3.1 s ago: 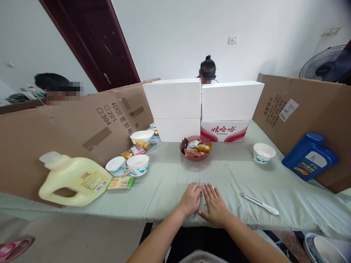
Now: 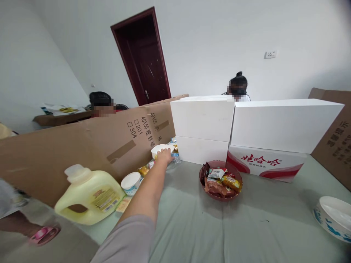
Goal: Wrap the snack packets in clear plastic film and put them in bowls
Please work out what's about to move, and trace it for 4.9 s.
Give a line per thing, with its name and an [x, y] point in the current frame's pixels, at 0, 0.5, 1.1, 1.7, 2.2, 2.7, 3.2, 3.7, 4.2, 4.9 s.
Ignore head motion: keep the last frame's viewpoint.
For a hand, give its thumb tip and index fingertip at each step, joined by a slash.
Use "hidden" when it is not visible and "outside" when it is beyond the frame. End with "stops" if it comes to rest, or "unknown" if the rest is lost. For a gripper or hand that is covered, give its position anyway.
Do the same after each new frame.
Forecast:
blue snack packet: [174, 155] [176, 153] outside outside outside outside outside outside outside outside
clear plastic film: [174, 159] [176, 156] outside outside outside outside outside outside outside outside
left hand: [174, 158]/[170, 152] [180, 159]/[177, 156] [224, 254]/[223, 243] outside outside outside outside outside outside outside

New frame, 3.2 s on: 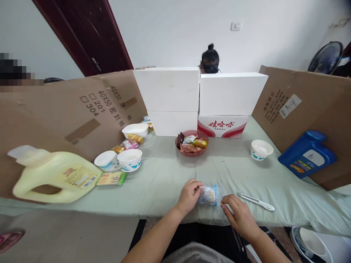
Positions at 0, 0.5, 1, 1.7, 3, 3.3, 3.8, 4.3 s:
blue snack packet: [208, 195] [206, 195] [206, 194] [205, 195] [199, 136] stops
clear plastic film: [210, 196] [199, 195] [200, 190] [198, 197] [203, 197] [197, 199] [194, 200] [194, 188]
left hand: [201, 187]/[204, 186] [187, 204]/[193, 203] [197, 196]/[199, 187] [206, 210]/[204, 185] [204, 210]/[200, 187] [171, 210]/[175, 204] [169, 215]/[175, 217] [173, 182]/[177, 182]
right hand: [224, 205]/[221, 204] [220, 192]/[212, 187] [220, 194]/[216, 192] [210, 205]/[204, 186] [200, 141]/[204, 133] [230, 212]/[221, 192] [222, 222]/[216, 221] [213, 180]/[213, 185]

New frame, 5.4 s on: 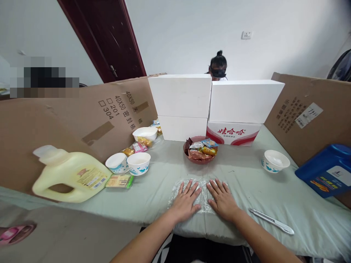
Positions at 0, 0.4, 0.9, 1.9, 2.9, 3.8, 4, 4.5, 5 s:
clear plastic film: [202, 197] [202, 198] [203, 192] [206, 191] [219, 207] [214, 203] [216, 204] [213, 204] [218, 208]
left hand: [200, 207]/[203, 190] [176, 215]/[182, 208] [179, 187]/[181, 188] [200, 203]/[199, 185] [220, 241]/[214, 203] [217, 211]/[217, 207] [216, 214]/[215, 205] [216, 218]/[214, 192] [216, 210]/[219, 204]
right hand: [209, 201]/[207, 185] [225, 222]/[220, 210] [227, 193]/[227, 198] [217, 210]/[217, 190] [220, 197]/[217, 198] [216, 191]/[215, 191] [222, 187]/[223, 185] [213, 210]/[213, 192] [219, 236]/[213, 226]

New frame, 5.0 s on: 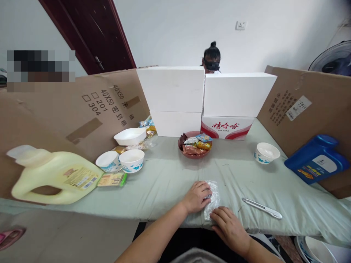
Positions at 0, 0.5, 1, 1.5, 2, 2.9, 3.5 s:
clear plastic film: [212, 199] [211, 193] [212, 200] [211, 199] [212, 200] [207, 190] [207, 188]
left hand: [211, 200]/[214, 195] [212, 203]/[215, 196] [210, 201]/[214, 185] [210, 202]/[213, 198] [210, 202]/[214, 198] [200, 193]/[207, 177] [204, 193]/[207, 188]
right hand: [214, 225]/[208, 216] [213, 207]/[210, 210] [215, 238]/[209, 218] [212, 229]/[211, 220] [214, 223]/[211, 218] [212, 184]/[210, 185] [212, 188]/[206, 184]

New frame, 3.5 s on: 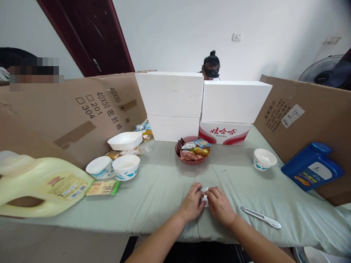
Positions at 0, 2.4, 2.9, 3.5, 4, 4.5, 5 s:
clear plastic film: [205, 197] [265, 159] stops
yellow snack packet: [129, 153] hidden hidden hidden [209, 207] [202, 203] [204, 205]
clear plastic film: [142, 149] hidden hidden [181, 178] [210, 206] [203, 201] [203, 203]

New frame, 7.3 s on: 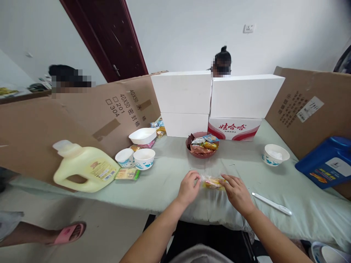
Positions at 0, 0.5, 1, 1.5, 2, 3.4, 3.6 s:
yellow snack packet: [213, 183] [221, 191] [220, 197] [202, 139] [199, 140] stops
clear plastic film: [211, 186] [213, 188] [220, 198] [207, 195] [215, 193] [210, 194] [210, 193]
left hand: [198, 180]/[200, 180] [212, 197]/[217, 194] [215, 204]/[219, 191] [205, 148]/[206, 143] [190, 213]/[193, 216] [190, 188]/[193, 184] [190, 181]/[192, 177]
right hand: [227, 186]/[219, 182] [228, 218]/[225, 219] [225, 191]/[220, 182] [222, 205]/[218, 185] [235, 232]/[230, 217] [229, 185]/[227, 179] [232, 190]/[229, 181]

